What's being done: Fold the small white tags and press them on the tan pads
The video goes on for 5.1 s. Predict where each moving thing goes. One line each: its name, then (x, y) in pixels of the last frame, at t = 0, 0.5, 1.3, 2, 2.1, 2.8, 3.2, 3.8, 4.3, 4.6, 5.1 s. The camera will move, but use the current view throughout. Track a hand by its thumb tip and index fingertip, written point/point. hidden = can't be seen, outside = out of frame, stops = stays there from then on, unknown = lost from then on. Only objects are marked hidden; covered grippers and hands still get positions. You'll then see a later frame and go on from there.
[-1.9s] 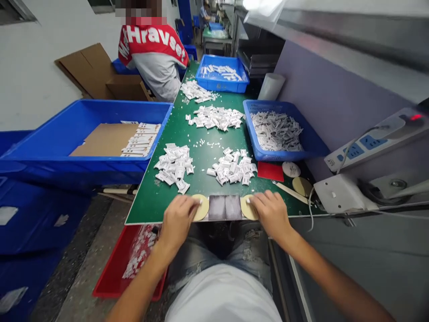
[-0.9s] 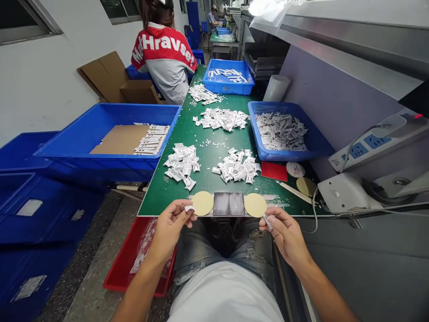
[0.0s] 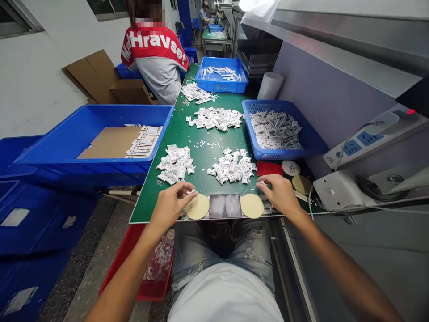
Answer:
small white tag: (260, 184) (253, 202) hidden hidden hidden hidden hidden hidden hidden hidden hidden
small white tag: hidden hidden (186, 187) (161, 215) (170, 212) (199, 207) (198, 199) (182, 209) (197, 208) (197, 218) (200, 201)
small white tag: hidden hidden hidden (194, 175) (193, 176) (247, 207) (248, 196) (266, 206) (257, 207) (254, 218) (249, 202)
left hand: (195, 199)/(195, 195) (194, 200)/(193, 196) (185, 193)/(187, 188) (165, 212)/(172, 200) (169, 211)/(175, 198) (197, 207)/(200, 206) (195, 208)/(195, 210) (187, 215)/(189, 206) (194, 209)/(198, 205) (196, 209)/(199, 209) (195, 209)/(198, 209)
right hand: (255, 196)/(252, 198) (255, 195)/(253, 194) (191, 176)/(197, 170) (198, 176)/(201, 176) (197, 176)/(199, 177) (252, 207)/(251, 208) (255, 206)/(255, 211) (266, 210)/(258, 203) (259, 206)/(255, 204) (257, 208)/(253, 209) (254, 207)/(252, 208)

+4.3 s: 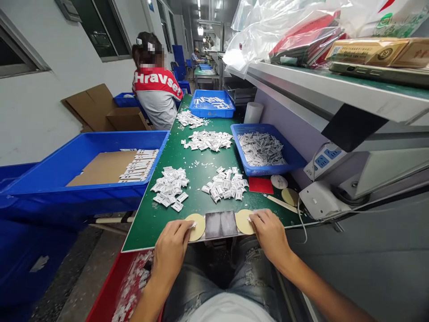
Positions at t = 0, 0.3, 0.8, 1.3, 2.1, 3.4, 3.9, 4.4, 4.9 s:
small white tag: (194, 224) (193, 235) (196, 217) (179, 245) (194, 226) (186, 212) (219, 191) hidden hidden
small white tag: (251, 219) (250, 230) (243, 214) (260, 228) (256, 218) (245, 213) (226, 193) hidden hidden
small white tag: hidden hidden hidden hidden hidden hidden hidden (179, 197) (210, 198)
left hand: (190, 226)/(194, 222) (192, 226)/(196, 225) (192, 226)/(194, 226) (179, 249)/(184, 246) (195, 226)/(194, 221) (190, 214)/(190, 213) (219, 192)/(220, 189) (176, 212)/(176, 212) (162, 231)/(166, 218)
right hand: (253, 218)/(249, 216) (251, 219)/(248, 221) (248, 219)/(246, 221) (263, 233)/(256, 227) (256, 220)/(253, 209) (246, 208)/(245, 207) (227, 194)/(226, 191) (185, 201)/(179, 198) (210, 201)/(203, 198)

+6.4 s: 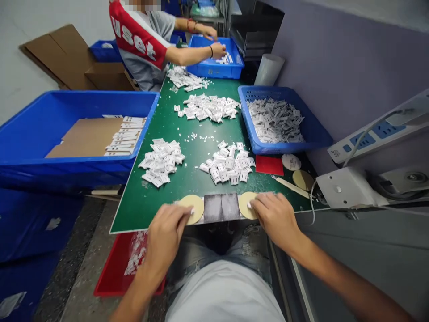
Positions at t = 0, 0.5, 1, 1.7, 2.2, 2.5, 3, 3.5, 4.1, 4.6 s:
small white tag: (192, 211) (189, 244) (191, 209) (190, 214) (186, 225) (142, 215) (175, 225) (187, 220) (189, 201) (203, 180)
small white tag: (250, 206) (253, 220) (247, 203) (251, 210) (253, 218) (270, 219) (265, 208) (253, 213) (259, 184) (248, 179)
left hand: (189, 210)/(193, 209) (189, 234)/(192, 234) (189, 207)/(189, 207) (187, 209)/(189, 209) (185, 219)/(181, 212) (140, 218)/(144, 201) (173, 214)/(183, 196) (188, 215)/(188, 213) (187, 198)/(186, 198) (205, 181)/(203, 179)
right hand: (256, 203)/(254, 207) (262, 213)/(255, 214) (250, 205)/(247, 204) (255, 201)/(253, 208) (260, 216)/(253, 215) (273, 223)/(265, 215) (268, 214)/(262, 200) (255, 206)/(250, 203) (257, 191)/(254, 190) (248, 181)/(245, 177)

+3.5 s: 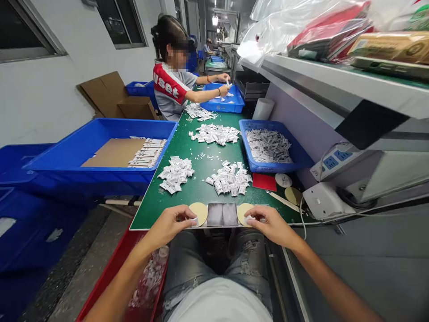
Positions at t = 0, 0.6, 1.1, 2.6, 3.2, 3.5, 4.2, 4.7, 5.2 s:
small white tag: (194, 221) (197, 207) (209, 190) hidden hidden hidden hidden hidden hidden
small white tag: (249, 219) (254, 196) (245, 191) hidden hidden hidden hidden hidden hidden
small white tag: hidden hidden hidden (153, 224) (189, 210) (194, 217) (194, 224) (186, 209) (192, 214)
small white tag: hidden hidden hidden (199, 179) (245, 207) (248, 212) (247, 220) (256, 203) (253, 213)
left hand: (196, 216)/(195, 216) (196, 203)/(195, 204) (211, 191)/(209, 190) (151, 221)/(153, 209) (187, 207)/(191, 201) (193, 215)/(197, 214) (197, 212)/(199, 214) (191, 215)/(190, 209) (192, 217)/(196, 212)
right hand: (250, 213)/(246, 211) (252, 202)/(250, 202) (245, 192)/(243, 189) (196, 186)/(190, 181) (249, 209)/(242, 204) (250, 212)/(247, 212) (249, 209)/(248, 213) (256, 208)/(251, 203) (255, 216)/(251, 217)

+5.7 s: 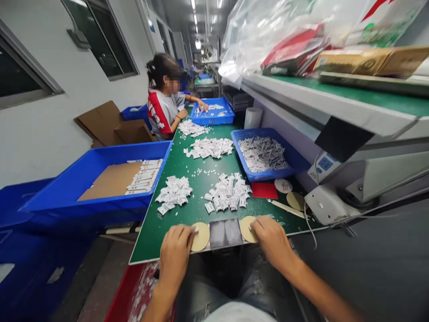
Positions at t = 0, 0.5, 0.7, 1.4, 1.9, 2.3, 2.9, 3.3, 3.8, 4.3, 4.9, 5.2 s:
small white tag: (196, 231) (199, 246) (202, 223) (184, 232) (185, 232) (196, 236) (197, 226) (195, 229) (215, 193) hidden hidden hidden
small white tag: (251, 228) (253, 238) (247, 216) (255, 240) (262, 226) (252, 232) (252, 225) (251, 221) (227, 191) hidden hidden hidden
small white tag: hidden hidden hidden hidden hidden hidden hidden hidden hidden (177, 194) (148, 242) (178, 238)
small white tag: hidden hidden hidden hidden hidden hidden hidden hidden hidden (185, 191) (176, 202) (223, 210)
left hand: (194, 234)/(196, 233) (199, 237)/(199, 238) (200, 235)/(199, 238) (185, 230)/(190, 226) (193, 230)/(191, 218) (198, 237)/(198, 235) (199, 226)/(197, 225) (198, 230)/(196, 228) (215, 194)/(214, 188) (181, 194)/(179, 190) (150, 242)/(155, 234) (177, 240)/(178, 238)
right hand: (259, 228)/(256, 235) (256, 227)/(255, 233) (255, 225)/(254, 232) (257, 242)/(255, 236) (257, 226)/(260, 219) (251, 232)/(248, 230) (252, 216)/(250, 215) (253, 214)/(250, 213) (227, 193)/(225, 191) (189, 198)/(185, 188) (178, 203)/(174, 202) (226, 209)/(224, 208)

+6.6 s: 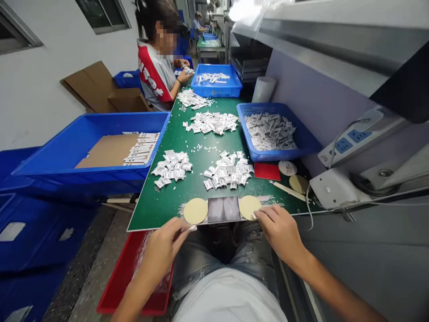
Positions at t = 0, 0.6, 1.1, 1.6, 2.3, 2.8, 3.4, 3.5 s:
small white tag: (193, 228) (196, 203) (194, 220) (195, 209) (191, 205) (194, 211) (195, 202) (192, 195)
small white tag: (254, 216) (251, 199) (251, 216) (249, 204) (260, 202) (250, 207) (252, 197) (254, 190)
left hand: (191, 224)/(192, 224) (194, 207)/(195, 207) (194, 210)/(197, 211) (192, 217)/(194, 218) (189, 207)/(188, 203) (198, 207)/(198, 203) (196, 199)/(197, 197) (196, 198)/(197, 196)
right hand: (260, 211)/(253, 209) (255, 201)/(253, 202) (254, 205)/(250, 207) (256, 208)/(251, 211) (260, 204)/(256, 195) (251, 202)/(246, 202) (253, 193)/(251, 192) (255, 192)/(252, 191)

